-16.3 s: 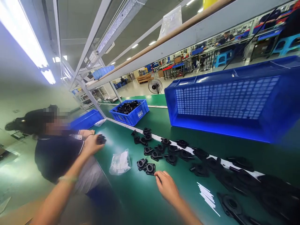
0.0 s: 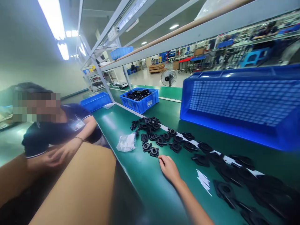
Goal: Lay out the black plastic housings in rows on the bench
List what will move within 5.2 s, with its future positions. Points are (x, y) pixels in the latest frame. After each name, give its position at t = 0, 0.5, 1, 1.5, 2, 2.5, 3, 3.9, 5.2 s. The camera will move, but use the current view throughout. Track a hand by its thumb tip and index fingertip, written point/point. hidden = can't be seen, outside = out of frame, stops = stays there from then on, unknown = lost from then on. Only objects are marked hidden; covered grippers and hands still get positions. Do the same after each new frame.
black plastic housing: hidden hidden hidden (169, 169) (166, 163) stops
right hand: (160, 159)/(158, 159) (161, 160)/(157, 159) (181, 170)/(170, 169) (187, 178)/(185, 183) (187, 182)/(184, 177) (167, 152)/(169, 143) (156, 137)/(158, 135) (158, 132)/(158, 131) unknown

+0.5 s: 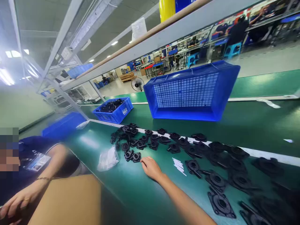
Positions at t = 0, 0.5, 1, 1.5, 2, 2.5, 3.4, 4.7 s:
black plastic housing: hidden hidden (151, 169) (148, 164) stops
right hand: (142, 164)/(139, 164) (158, 165)/(151, 169) (163, 170)/(164, 175) (165, 174)/(163, 170) (146, 154)/(147, 144) (134, 143)/(135, 141) (133, 138)/(133, 137) unknown

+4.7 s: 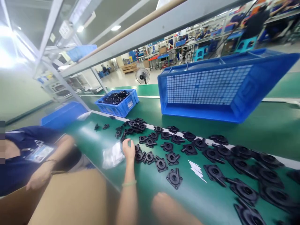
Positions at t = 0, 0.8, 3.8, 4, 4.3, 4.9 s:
left hand: (132, 141)/(131, 139) (130, 140)/(130, 144) (151, 136)/(147, 130) (153, 138)/(148, 131) (144, 140)/(138, 133) (134, 134)/(132, 129)

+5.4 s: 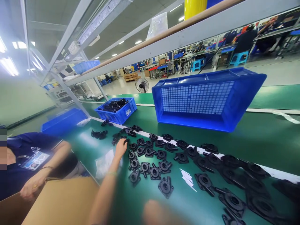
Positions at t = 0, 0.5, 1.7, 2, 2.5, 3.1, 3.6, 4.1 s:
black plastic housing: (165, 187) (165, 187) (165, 187) (165, 187) (165, 187) (167, 181) (171, 182) (176, 184)
black plastic housing: (126, 142) (125, 151) (125, 154) (125, 154) (125, 154) (125, 154) hidden hidden
small white pin: hidden hidden hidden hidden (186, 182) (184, 188) (186, 191) (190, 196)
left hand: (125, 143)/(127, 139) (121, 148)/(123, 148) (160, 162)/(161, 157) (160, 164)/(162, 162) (169, 178)/(169, 176) (171, 180)/(166, 178) (171, 183)/(170, 182) (174, 182)/(174, 179)
right hand: (143, 221)/outside (145, 220)/(143, 224) (149, 202)/(148, 212) (152, 189)/(153, 196) (189, 190)/(187, 189) (190, 194)/(189, 195) (185, 199)/(183, 198) (192, 196)/(188, 196)

